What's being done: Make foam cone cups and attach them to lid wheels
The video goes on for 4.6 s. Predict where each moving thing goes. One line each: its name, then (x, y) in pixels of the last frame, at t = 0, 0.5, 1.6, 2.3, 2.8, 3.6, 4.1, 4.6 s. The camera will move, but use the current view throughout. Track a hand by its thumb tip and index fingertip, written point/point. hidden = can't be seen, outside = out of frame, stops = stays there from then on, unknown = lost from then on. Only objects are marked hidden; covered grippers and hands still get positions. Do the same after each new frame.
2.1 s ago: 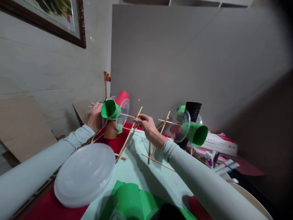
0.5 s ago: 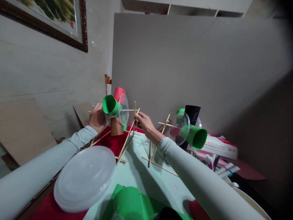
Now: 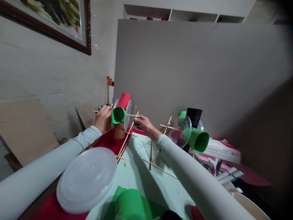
red, green and brown cup wheel on stick stand: (121, 114) (122, 116) (122, 116) (125, 115) stops
left hand: (114, 114)/(114, 114) (116, 117)/(115, 117) (94, 120)/(101, 126) (103, 123)/(108, 127) unknown
right hand: (133, 116)/(132, 116) (133, 118)/(133, 118) (135, 117)/(134, 118) (135, 116)/(136, 115) (148, 144)/(144, 131) (199, 172)/(198, 166) (189, 163)/(191, 161) (192, 163)/(193, 161)

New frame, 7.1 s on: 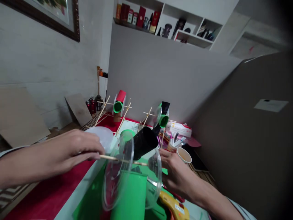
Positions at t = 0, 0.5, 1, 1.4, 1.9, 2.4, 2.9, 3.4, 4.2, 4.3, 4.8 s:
red, green and black cup wheel on skewer: (133, 166) (149, 115) (146, 102) (143, 106) (143, 109) (142, 107) (142, 105) (142, 106) (140, 108) (139, 108) (140, 103)
right hand: (155, 167)/(157, 177) (164, 115)/(166, 120) (158, 101)/(157, 106) (151, 107)/(154, 109) (149, 110)/(150, 109) (147, 109)/(148, 107) (148, 107)/(149, 105) (148, 108)/(148, 105) (146, 111)/(148, 111) (145, 112)/(147, 112) (147, 108)/(150, 108)

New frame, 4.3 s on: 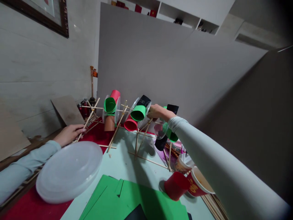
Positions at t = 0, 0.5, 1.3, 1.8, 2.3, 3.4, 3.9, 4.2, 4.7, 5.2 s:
red, green and black cup wheel on skewer: (138, 113) (139, 107) (139, 109) (139, 110) (136, 115) (139, 113) (136, 114) (135, 115) (139, 114) (135, 117)
right hand: (146, 118)/(148, 117) (149, 113)/(152, 113) (148, 113)/(152, 114) (147, 115)/(150, 115) (145, 118)/(148, 120) stops

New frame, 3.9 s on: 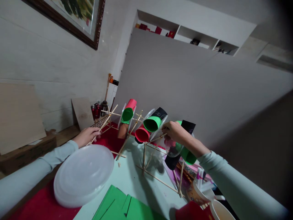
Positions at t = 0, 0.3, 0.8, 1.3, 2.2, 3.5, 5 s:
left hand: (103, 134)/(101, 136) (102, 133)/(101, 136) (102, 134)/(101, 136) (104, 132)/(101, 135) (99, 129)/(99, 127) (142, 119)/(141, 115) (144, 121)/(144, 117)

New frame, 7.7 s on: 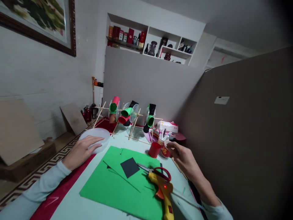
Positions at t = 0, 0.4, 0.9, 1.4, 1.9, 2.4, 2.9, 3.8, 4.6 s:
left hand: (102, 145)/(104, 139) (102, 153)/(104, 151) (107, 162)/(110, 159) (108, 165)/(112, 162) (106, 169)/(111, 163) (98, 170)/(105, 163) (109, 164)/(111, 160) (104, 162)/(110, 162) (107, 162)/(108, 160)
right hand: (170, 148)/(167, 149) (180, 162)/(176, 162) (171, 159)/(166, 157) (154, 128)/(150, 128) (158, 126)/(151, 119) (153, 137)/(151, 136) (133, 119)/(126, 116) (129, 126)/(124, 125) (174, 161)/(169, 158)

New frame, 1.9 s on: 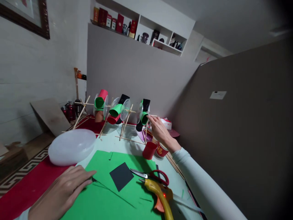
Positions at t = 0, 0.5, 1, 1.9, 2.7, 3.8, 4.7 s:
red foam cup: (149, 150) (149, 150) (149, 150) (149, 150) (149, 150) (150, 151) (152, 162)
left hand: (90, 185)/(97, 174) (80, 184)/(89, 173) (92, 179)/(96, 172) (87, 175)/(95, 174) (90, 176)/(92, 171) (148, 154)/(149, 145) (149, 169)/(146, 165)
right hand: (154, 125)/(145, 117) (147, 137)/(145, 136) (125, 118)/(115, 114) (119, 126)/(114, 124) (173, 164)/(167, 161) (164, 179)/(160, 180) (158, 179)/(158, 157)

